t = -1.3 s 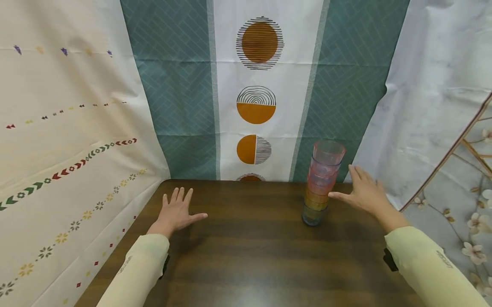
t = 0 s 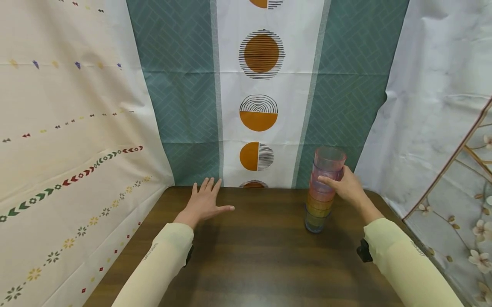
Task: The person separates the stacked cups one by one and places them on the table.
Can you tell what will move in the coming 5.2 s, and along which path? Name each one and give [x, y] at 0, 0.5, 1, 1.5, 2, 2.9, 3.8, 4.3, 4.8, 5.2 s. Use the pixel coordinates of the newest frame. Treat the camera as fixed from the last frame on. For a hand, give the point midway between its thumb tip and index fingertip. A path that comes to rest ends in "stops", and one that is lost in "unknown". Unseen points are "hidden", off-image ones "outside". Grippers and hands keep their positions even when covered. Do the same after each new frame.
translucent pink cup: [329, 163] [329, 163] [329, 163] [329, 163] [329, 163] [329, 162] [330, 149] [297, 132] [263, 144] [249, 155]
left hand: [224, 193] [239, 190] [263, 176] [281, 167] [298, 159] [319, 153] [322, 137] [290, 123] [257, 134] [243, 147]

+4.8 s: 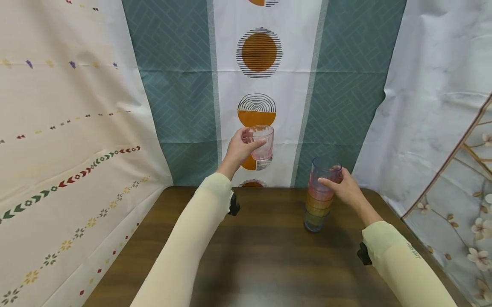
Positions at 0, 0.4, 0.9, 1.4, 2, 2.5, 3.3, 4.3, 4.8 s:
translucent pink cup: [261, 143] [247, 155] [240, 175] [238, 191] [239, 203] [238, 206] stops
left hand: [255, 134] [241, 147] [234, 167] [233, 186] [233, 197] [233, 202] [231, 205] [233, 182] [250, 169]

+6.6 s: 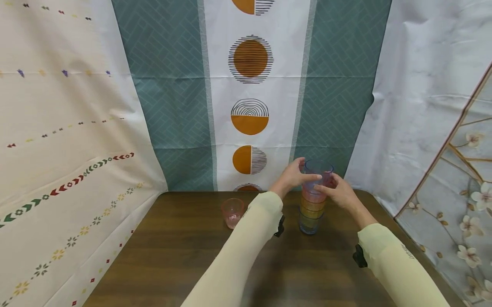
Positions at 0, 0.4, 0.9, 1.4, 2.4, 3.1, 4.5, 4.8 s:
translucent blue cup: [317, 177] [317, 176] [315, 159] [293, 145] [233, 146] [212, 156] [204, 200] [205, 206]
left hand: [311, 167] [313, 168] [308, 147] [286, 133] [226, 136] [204, 146] [197, 193] [198, 199]

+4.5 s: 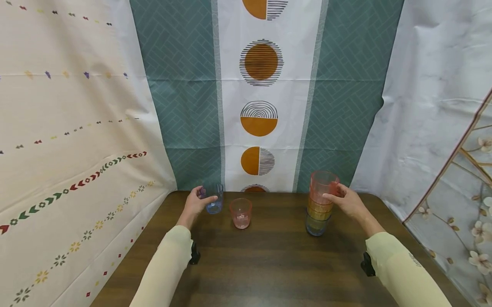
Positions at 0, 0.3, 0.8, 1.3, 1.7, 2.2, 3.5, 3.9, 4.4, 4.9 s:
translucent blue cup: [213, 199] [214, 205] [214, 210] [216, 213] [215, 214] [215, 214] hidden [215, 211] stops
left hand: [206, 191] [207, 198] [208, 205] [209, 207] [208, 209] [206, 205] [245, 171] [267, 169] [290, 171] [309, 177]

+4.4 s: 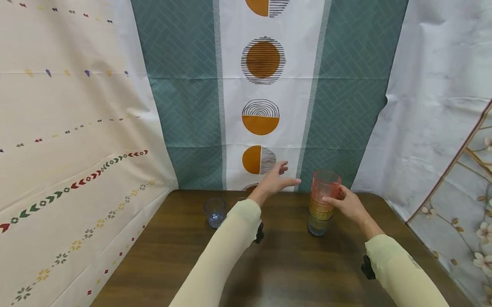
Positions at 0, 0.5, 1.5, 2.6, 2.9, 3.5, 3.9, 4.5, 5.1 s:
translucent pink cup: [325, 186] [325, 186] [326, 186] [328, 175] [321, 168] [289, 156] [269, 158] [253, 166] [244, 185]
left hand: [292, 171] [311, 176] [321, 180] [323, 165] [315, 158] [283, 149] [263, 149] [245, 158] [236, 178]

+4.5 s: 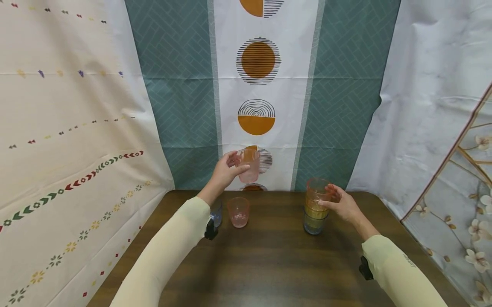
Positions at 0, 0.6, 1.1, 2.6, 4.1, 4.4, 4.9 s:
translucent pink cup: [248, 166] [240, 185] [237, 202] [238, 231] stops
left hand: [241, 158] [232, 178] [229, 196] [231, 226] [227, 213] [231, 206] [241, 198]

